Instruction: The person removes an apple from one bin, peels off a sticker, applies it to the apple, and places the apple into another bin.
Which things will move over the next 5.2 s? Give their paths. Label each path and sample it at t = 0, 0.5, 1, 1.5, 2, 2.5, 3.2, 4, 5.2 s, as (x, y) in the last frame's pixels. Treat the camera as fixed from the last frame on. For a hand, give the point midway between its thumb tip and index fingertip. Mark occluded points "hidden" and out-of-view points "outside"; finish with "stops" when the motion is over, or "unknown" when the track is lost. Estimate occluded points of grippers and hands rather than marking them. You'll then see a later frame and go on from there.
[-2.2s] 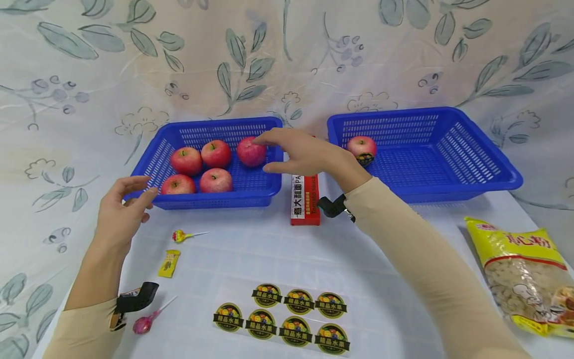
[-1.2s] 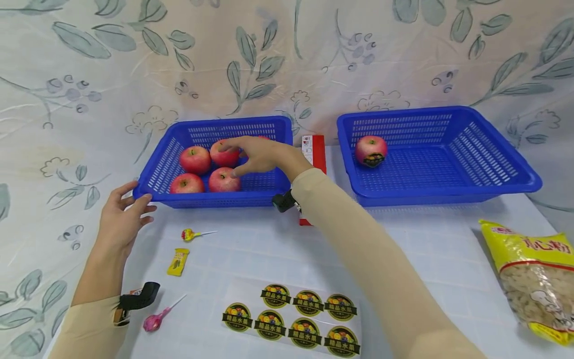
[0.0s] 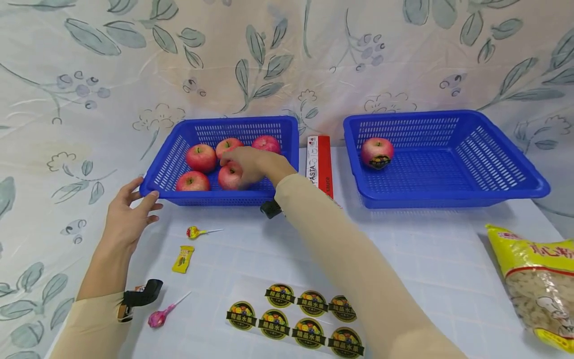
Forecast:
red apple: (231, 177) (258, 163) (306, 198) (333, 233) (336, 241) stops
round black and gold sticker: (342, 308) (342, 308) (342, 308) (342, 308) (342, 308) (342, 308) (342, 308) (341, 285) (345, 296)
left hand: (149, 183) (149, 183) (147, 186) (162, 193) (242, 217) (315, 294) (319, 310) (332, 287) (326, 289)
right hand: (227, 175) (252, 165) (302, 201) (330, 235) (333, 244) (340, 237) (352, 288) (344, 287) (349, 293)

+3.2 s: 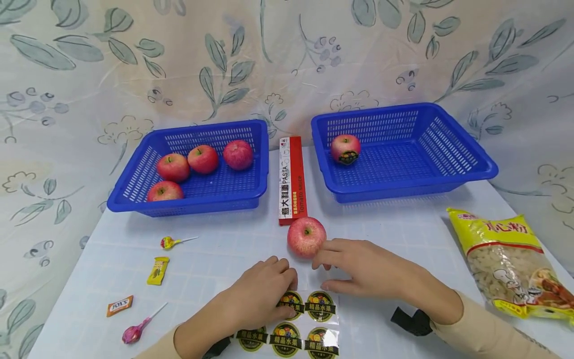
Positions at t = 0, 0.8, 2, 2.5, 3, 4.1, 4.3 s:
sheet of fruit stickers: (278, 322) (275, 308) (273, 311) (285, 313) (292, 307) stops
round black and gold sticker: (320, 306) (316, 280) (319, 290) (314, 284) (307, 269) (308, 257) (308, 256)
left hand: (294, 306) (302, 281) (298, 285) (305, 289) (297, 277) (298, 264) (297, 263)
right hand: (321, 281) (313, 280) (317, 286) (313, 275) (322, 277) (322, 261) (322, 258)

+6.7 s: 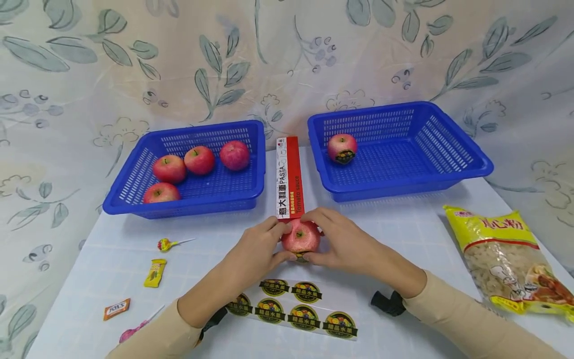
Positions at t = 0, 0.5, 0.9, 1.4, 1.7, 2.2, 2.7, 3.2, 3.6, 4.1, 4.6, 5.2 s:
red apple: (300, 239) (301, 239) (308, 236) (353, 159) (367, 133) (372, 136) (376, 146) (373, 148) stops
round black and gold sticker: (300, 256) (301, 256) (308, 256) (356, 176) (369, 147) (373, 145) (375, 154) stops
left hand: (295, 245) (294, 246) (287, 234) (260, 228) (242, 218) (235, 203) (203, 198) (138, 191) (120, 195) (121, 197) stops
right hand: (303, 242) (302, 241) (310, 237) (357, 156) (372, 131) (375, 132) (381, 141) (376, 143) (365, 128) (305, 120) (247, 130) (185, 156)

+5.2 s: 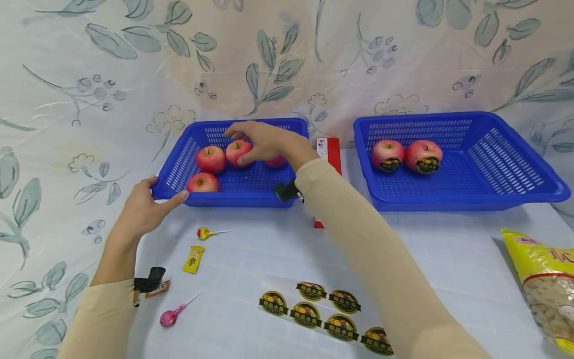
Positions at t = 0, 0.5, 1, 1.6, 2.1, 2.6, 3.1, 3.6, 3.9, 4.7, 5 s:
red apple: (203, 184) (203, 184) (203, 184) (201, 183) (203, 175) (225, 166) (289, 195) (337, 237) (341, 241) stops
sheet of fruit stickers: (326, 311) (326, 311) (326, 311) (326, 311) (326, 311) (326, 311) (326, 311) (326, 311) (326, 311) (328, 310) (345, 315)
left hand: (170, 185) (170, 184) (170, 184) (170, 184) (170, 184) (169, 185) (169, 183) (175, 188) (210, 203) (287, 263) (297, 269)
right hand: (233, 149) (208, 167) (201, 177) (200, 183) (202, 174) (223, 166) (290, 194) (336, 237) (341, 244) (338, 242) (331, 275)

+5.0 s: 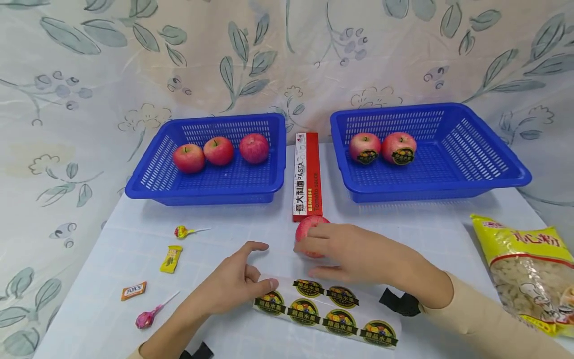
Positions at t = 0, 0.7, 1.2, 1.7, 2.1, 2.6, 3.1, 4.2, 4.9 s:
sheet of fruit stickers: (325, 307) (319, 304) (317, 308) (314, 305) (311, 306) (305, 326) stops
round black and gold sticker: (309, 287) (303, 281) (303, 283) (298, 279) (295, 277) (297, 265) (303, 267) (315, 259) (315, 255)
left hand: (274, 264) (282, 264) (284, 260) (282, 260) (279, 274) (271, 275) (294, 277) (306, 263) (304, 258)
right hand: (305, 267) (302, 288) (298, 293) (299, 288) (304, 287) (307, 270) (310, 282) (333, 266) (332, 256)

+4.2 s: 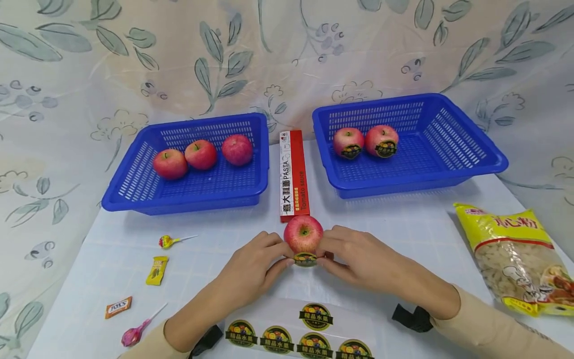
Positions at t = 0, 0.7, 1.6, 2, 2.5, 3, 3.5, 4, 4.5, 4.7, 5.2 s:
red apple: (303, 235) (303, 236) (303, 236) (304, 237) (304, 236) (310, 236) (356, 184) (401, 132) (415, 126) (415, 132) (419, 141)
round black and gold sticker: (305, 258) (304, 255) (304, 255) (304, 253) (304, 253) (311, 255) (354, 203) (397, 144) (408, 134) (411, 139) (419, 148)
left hand: (295, 264) (293, 259) (300, 240) (301, 240) (300, 241) (298, 233) (235, 197) (163, 196) (124, 203) (113, 203) (108, 198)
right hand: (322, 266) (321, 255) (309, 247) (308, 239) (307, 237) (313, 240) (362, 185) (406, 130) (417, 124) (422, 132) (426, 139)

